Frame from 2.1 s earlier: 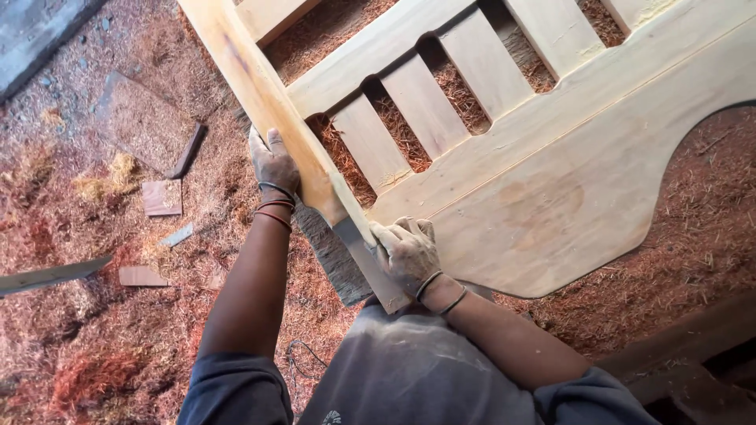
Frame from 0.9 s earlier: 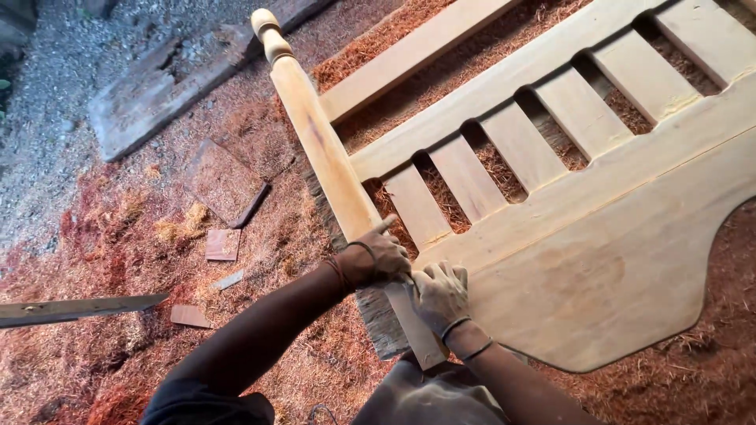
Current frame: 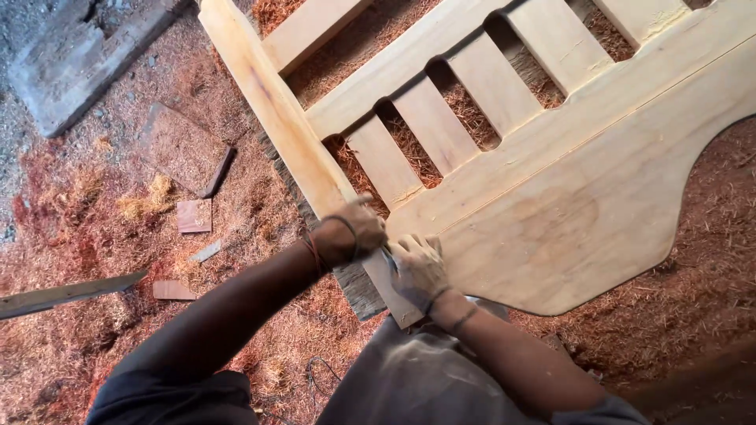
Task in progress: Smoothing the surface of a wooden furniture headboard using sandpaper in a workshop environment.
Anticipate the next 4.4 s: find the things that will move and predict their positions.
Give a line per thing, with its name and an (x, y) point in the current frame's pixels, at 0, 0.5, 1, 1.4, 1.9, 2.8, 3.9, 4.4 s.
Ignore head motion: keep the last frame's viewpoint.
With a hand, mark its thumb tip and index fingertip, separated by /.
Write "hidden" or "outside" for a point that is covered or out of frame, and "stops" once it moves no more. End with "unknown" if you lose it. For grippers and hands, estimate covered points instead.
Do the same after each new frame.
folded gray sandpaper: (389, 256) (388, 257) (380, 241) (385, 246) (400, 260) (383, 237) (391, 251) (382, 241)
left hand: (377, 237)/(366, 244) (377, 236)/(368, 245) (375, 231)/(366, 238) (382, 231)/(371, 238) (387, 245)/(380, 250) (384, 225)/(377, 227) (383, 236)/(372, 240) (377, 232)/(367, 236)

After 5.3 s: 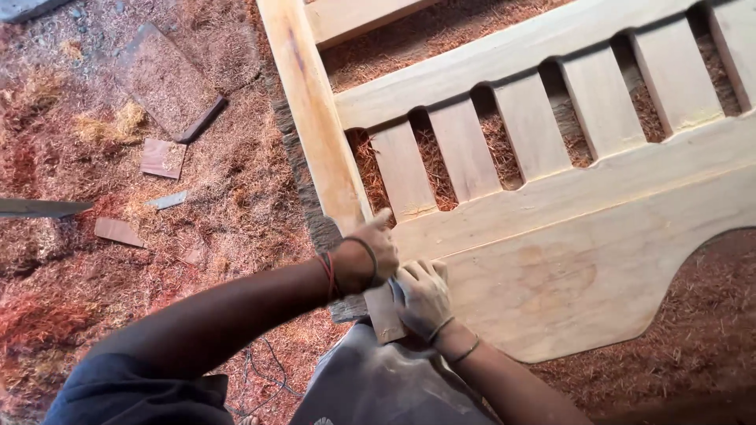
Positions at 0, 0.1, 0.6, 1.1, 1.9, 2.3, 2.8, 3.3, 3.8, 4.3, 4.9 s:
folded gray sandpaper: (395, 287) (388, 274) (383, 250) (388, 271) (391, 277) (377, 205) (421, 187) (438, 178) (428, 183) (419, 187) (378, 228)
left hand: (385, 255)/(372, 259) (381, 251)/(368, 254) (379, 239)/(369, 240) (376, 246)/(366, 246) (380, 249)/(364, 251) (396, 245)/(406, 231) (301, 363)/(292, 338) (281, 390)/(275, 387) (285, 342)/(278, 331) (277, 339)/(276, 334) (351, 250)/(354, 201)
right hand: (389, 276)/(390, 266) (388, 278)/(389, 267) (382, 259)/(384, 250) (382, 260)/(388, 258) (384, 266)/(389, 266) (396, 258)/(400, 256) (423, 235)/(427, 242) (419, 269)/(422, 268) (371, 209)/(375, 205) (429, 227)/(435, 223) (399, 257)/(406, 254)

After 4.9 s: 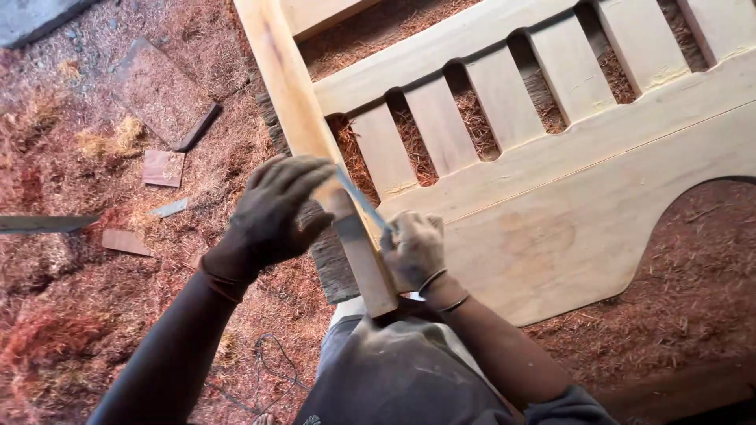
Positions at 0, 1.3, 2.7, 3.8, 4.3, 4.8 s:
folded gray sandpaper: (364, 203) (365, 230) (373, 254) (377, 253) (374, 248) (368, 232)
left hand: (333, 218)/(332, 170) (358, 218)/(353, 217) (361, 235)/(353, 232) (365, 225)/(365, 222) (363, 227)/(360, 224) (354, 216)/(352, 216)
right hand: (386, 229)/(393, 226) (370, 237)/(368, 224) (370, 253)/(368, 227) (372, 252)/(367, 225) (372, 246)/(365, 221) (371, 234)/(364, 211)

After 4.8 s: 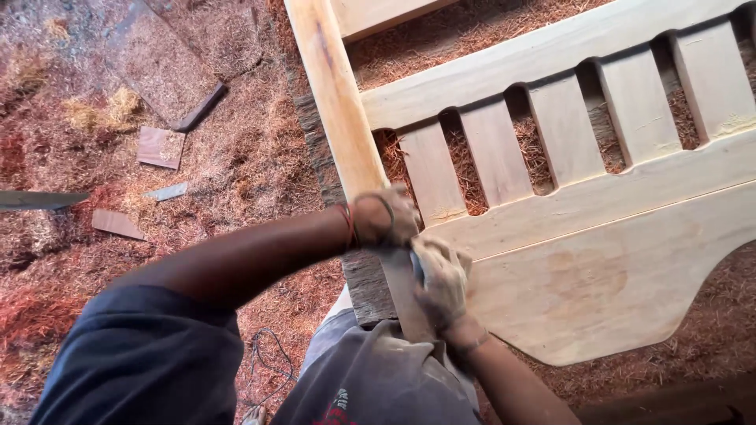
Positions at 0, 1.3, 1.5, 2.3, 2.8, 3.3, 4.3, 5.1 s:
folded gray sandpaper: (415, 260) (414, 270) (406, 241) (401, 222) (396, 216) (400, 234) (420, 284) (450, 244)
left hand: (398, 240)/(395, 239) (399, 248)/(393, 247) (390, 227)/(390, 224) (385, 212)/(382, 212) (382, 209)/(376, 209) (390, 224)/(380, 221) (408, 273)/(407, 269) (439, 240)/(447, 247)
right hand: (418, 263)/(413, 238) (417, 273)/(412, 251) (411, 247)/(407, 227) (409, 236)/(403, 216) (407, 231)/(399, 211) (412, 240)/(405, 226) (420, 284)/(425, 258) (457, 251)/(461, 216)

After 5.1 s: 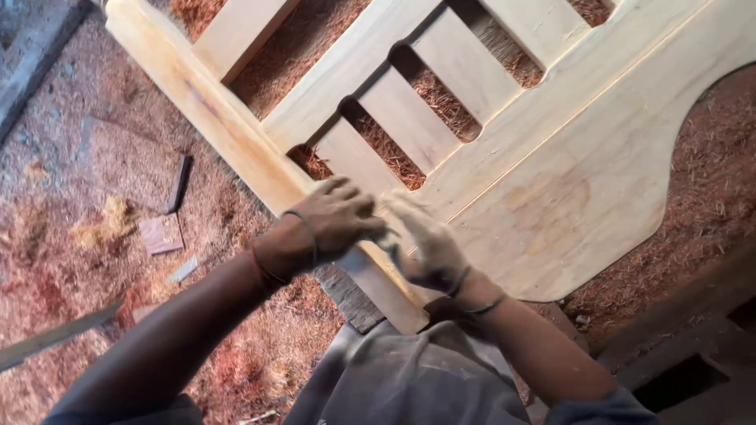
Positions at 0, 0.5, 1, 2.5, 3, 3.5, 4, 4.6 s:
folded gray sandpaper: (387, 234) (483, 222) (464, 246) (477, 196) (663, 67) (649, 103) (583, 187) (672, 151)
left hand: (374, 236)/(387, 238) (354, 294)/(333, 262) (344, 331)/(328, 312) (353, 278)/(312, 261) stops
right hand: (399, 237)/(386, 204) (488, 265)/(466, 229) (474, 326)/(453, 252) (452, 251)/(464, 191) (570, 131)/(615, 69) (577, 165)/(614, 106) (537, 256)/(557, 187) (588, 230)/(638, 158)

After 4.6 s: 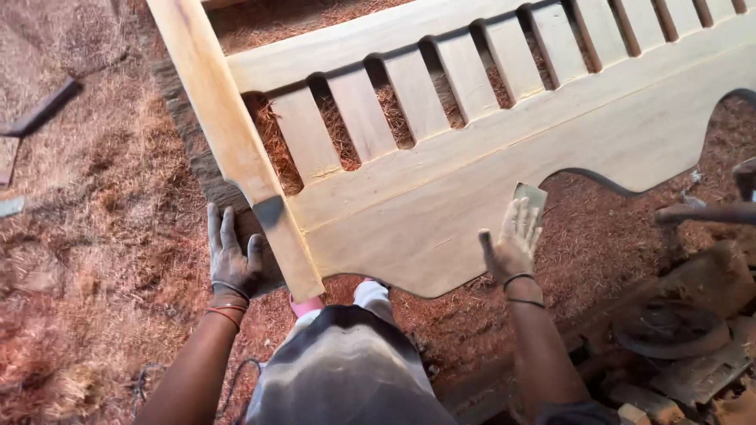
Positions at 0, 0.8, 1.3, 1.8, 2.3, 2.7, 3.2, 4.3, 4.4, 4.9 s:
folded gray sandpaper: (528, 203) (364, 226) (521, 148) (518, 149) (529, 152) (413, 206) (517, 179) (511, 158) (594, 141) (507, 159)
right hand: (468, 246)/(508, 207) (347, 290)/(364, 224) (477, 169)/(508, 141) (478, 169)/(509, 134) (486, 176)/(515, 135) (365, 246)/(388, 190) (468, 195)/(508, 156) (472, 184)/(500, 141) (546, 142)/(584, 116) (470, 182)/(496, 140)

